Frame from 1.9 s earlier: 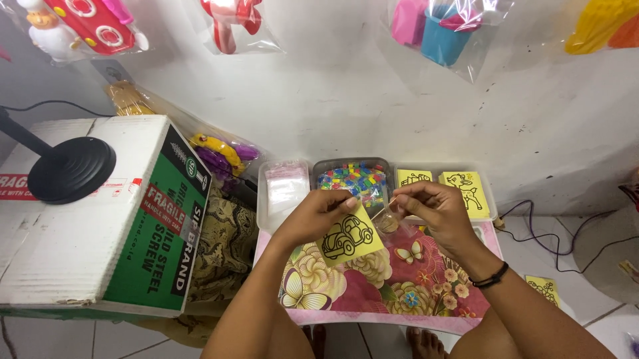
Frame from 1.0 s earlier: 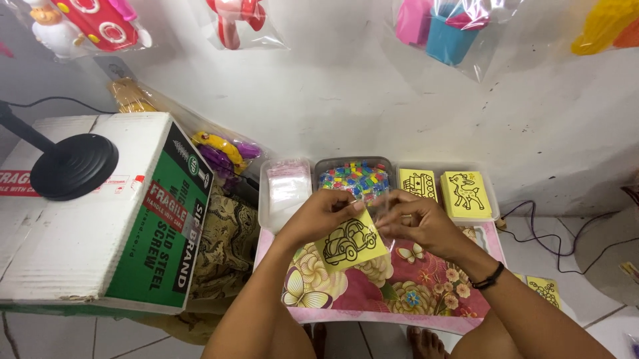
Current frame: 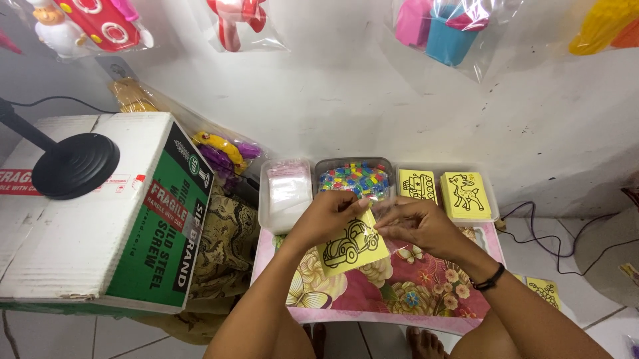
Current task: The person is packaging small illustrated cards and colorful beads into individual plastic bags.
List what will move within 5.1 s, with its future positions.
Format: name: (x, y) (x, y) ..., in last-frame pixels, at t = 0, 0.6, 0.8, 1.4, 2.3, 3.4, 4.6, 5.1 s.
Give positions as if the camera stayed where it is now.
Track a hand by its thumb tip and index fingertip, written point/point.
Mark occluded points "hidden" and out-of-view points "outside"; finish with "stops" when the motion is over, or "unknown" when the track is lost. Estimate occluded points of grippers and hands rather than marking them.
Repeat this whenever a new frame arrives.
yellow card with car drawing: (351, 242) (365, 211) (371, 204) (366, 204) (362, 205) (357, 196) (324, 180) (328, 182)
small clear plastic bag: (385, 219) (386, 206) (390, 202) (385, 201) (382, 204) (371, 195) (338, 176) (341, 179)
left hand: (364, 203)/(355, 223) (350, 187)/(342, 184) (366, 207)/(359, 187) (364, 216)/(358, 188) (360, 215)/(355, 189) (358, 208)/(349, 182) (329, 191)/(315, 173) (331, 195)/(322, 173)
right hand: (384, 235)/(378, 227) (398, 215)/(394, 214) (403, 211)/(399, 208) (398, 210)/(396, 205) (392, 212)/(390, 209) (420, 197)/(384, 199) (397, 199)/(389, 195) (368, 202)/(378, 213)

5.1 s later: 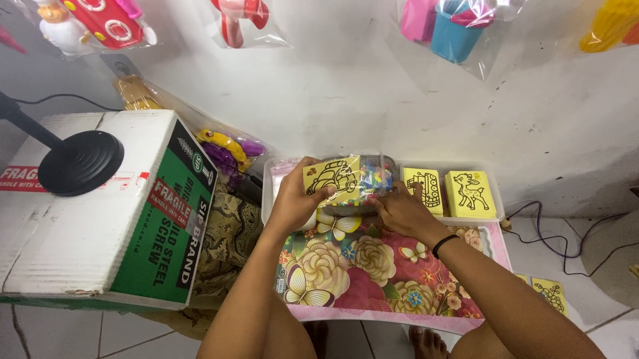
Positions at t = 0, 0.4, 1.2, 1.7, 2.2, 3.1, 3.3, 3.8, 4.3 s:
yellow card with car drawing: (332, 181) (334, 183) (340, 188) (347, 193) (366, 206) (379, 218) stops
small clear plastic bag: (345, 177) (347, 181) (353, 186) (363, 192) (384, 204) (395, 217) stops
strip of colorful beads: hidden hidden (400, 188) (399, 190) (375, 194) (382, 209) stops
left hand: (335, 193)/(327, 171) (336, 196)/(329, 173) (340, 200)/(333, 174) (347, 206)/(340, 181) (362, 216)/(358, 189) (372, 214)/(370, 199) (371, 212)/(369, 198) (368, 208)/(370, 188) (367, 210)/(367, 196)
right hand: (373, 200)/(382, 212) (390, 198)/(391, 203) (412, 189)/(405, 183) (420, 191)/(412, 183) (405, 201)/(418, 180) (392, 214)/(398, 212) (394, 209)/(395, 210) (401, 206)/(396, 204) (393, 210)/(396, 208)

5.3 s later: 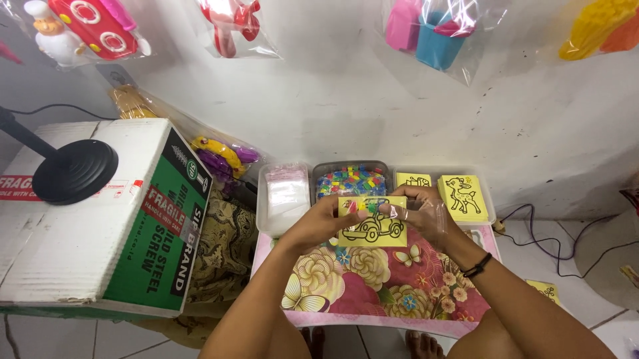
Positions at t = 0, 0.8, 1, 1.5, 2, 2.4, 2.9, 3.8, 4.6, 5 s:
left hand: (354, 217)/(358, 211) (358, 219)/(362, 217) (356, 216)/(359, 219) (353, 217)/(357, 219) (353, 212)/(358, 209) (359, 220)/(361, 208) (358, 239)/(361, 206) (359, 231)/(364, 213) (358, 225)/(361, 216) (357, 225)/(362, 214)
right hand: (381, 207)/(386, 207) (379, 208)/(383, 207) (378, 207)/(382, 208) (380, 215)/(380, 203) (383, 237)/(381, 170) (384, 228)/(382, 161) (388, 224)/(386, 163) (384, 224)/(383, 165) (384, 222)/(382, 168) (388, 214)/(385, 170)

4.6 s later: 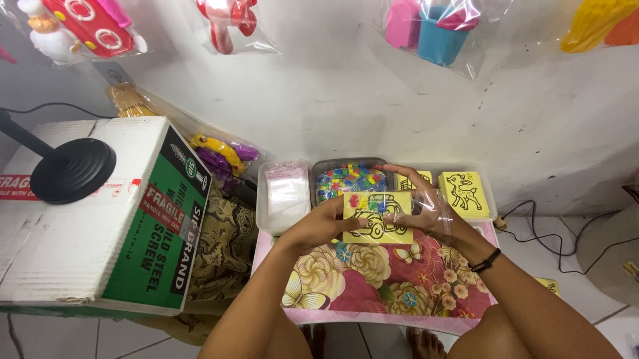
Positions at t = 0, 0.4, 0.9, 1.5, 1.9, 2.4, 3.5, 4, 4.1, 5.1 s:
yellow card with car drawing: (377, 217) (379, 217) (379, 220) (379, 220) (356, 181) (354, 176) (375, 226) (364, 218) (362, 214) (369, 212)
small clear plastic bag: (394, 216) (396, 216) (396, 218) (396, 218) (368, 173) (365, 165) (374, 212) (365, 204) (363, 200) (369, 199)
strip of colorful beads: (369, 203) (371, 203) (374, 206) (371, 206) (343, 172) (341, 172) (363, 236) (354, 228) (353, 223) (364, 227)
left hand: (358, 222)/(361, 214) (357, 223)/(362, 212) (357, 223)/(364, 214) (358, 225)/(362, 217) (347, 193)/(346, 183) (351, 191)/(341, 182) (367, 216)/(357, 185) (376, 221)/(345, 171) (373, 218)/(339, 170) (366, 201)/(347, 178)
right hand: (385, 219)/(382, 165) (389, 211)/(385, 167) (392, 216)/(391, 164) (387, 210)/(389, 163) (456, 159)/(409, 166) (398, 182)/(387, 179) (397, 203)/(389, 196) (390, 215)/(386, 178) (388, 231)/(387, 166) (398, 233)/(398, 168)

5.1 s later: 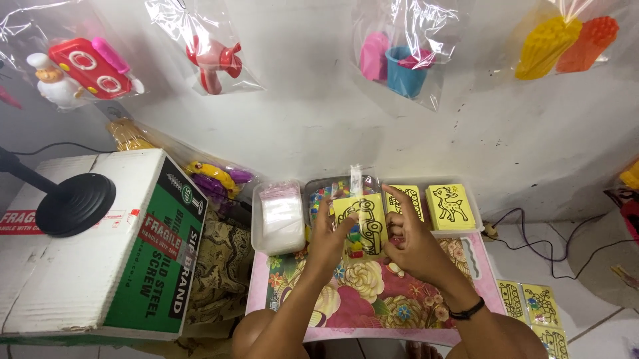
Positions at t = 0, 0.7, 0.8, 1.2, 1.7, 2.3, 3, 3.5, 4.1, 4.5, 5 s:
yellow card with car drawing: (359, 226) (375, 238) (376, 242) (375, 248) (372, 254) (366, 259) (374, 245) (366, 241) (366, 236) (369, 231) (364, 230)
small clear plastic bag: (358, 213) (373, 227) (374, 231) (373, 236) (372, 241) (367, 246) (373, 233) (366, 230) (366, 225) stops
strip of colorful beads: (355, 240) (364, 250) (367, 255) (367, 263) (363, 265) (354, 268) (363, 255) (356, 250) (355, 242) (359, 233) (355, 230)
left hand: (355, 216)/(338, 195) (349, 217)/(350, 198) (349, 216)/(347, 198) (354, 219)/(349, 197) (355, 223)/(346, 195) (349, 220)/(339, 195) (348, 218)/(341, 194) (344, 216)/(334, 192) (341, 216)/(349, 212) (344, 222)/(355, 213) (346, 217)/(352, 214)
right hand: (387, 245)/(383, 183) (399, 223)/(402, 179) (397, 224)/(402, 179) (394, 229)/(398, 180) (396, 222)/(411, 175) (393, 225)/(403, 180) (400, 219)/(413, 179) (391, 226)/(390, 195) (393, 223)/(386, 205) (394, 220)/(385, 209) (390, 222)/(384, 214)

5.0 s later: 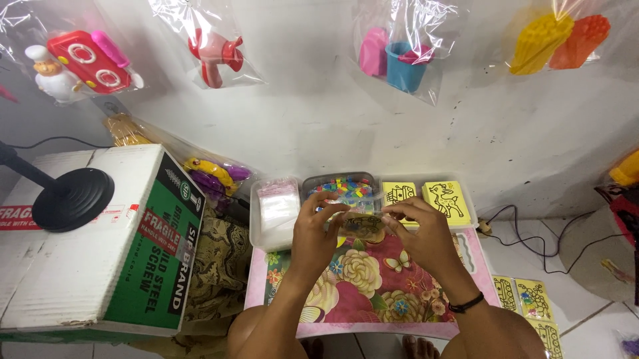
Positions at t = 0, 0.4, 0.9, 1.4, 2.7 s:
yellow card with car drawing: (361, 226) (363, 228) (370, 236) (375, 244) (377, 243)
small clear plastic bag: (362, 219) (363, 221) (370, 232) (374, 241) (377, 241)
strip of colorful beads: (352, 226) (354, 228) (361, 244) (366, 256) (367, 255)
left hand: (344, 214)/(350, 210) (345, 214)/(351, 211) (346, 213)/(348, 213) (338, 217)/(349, 211) (355, 226)/(349, 201)

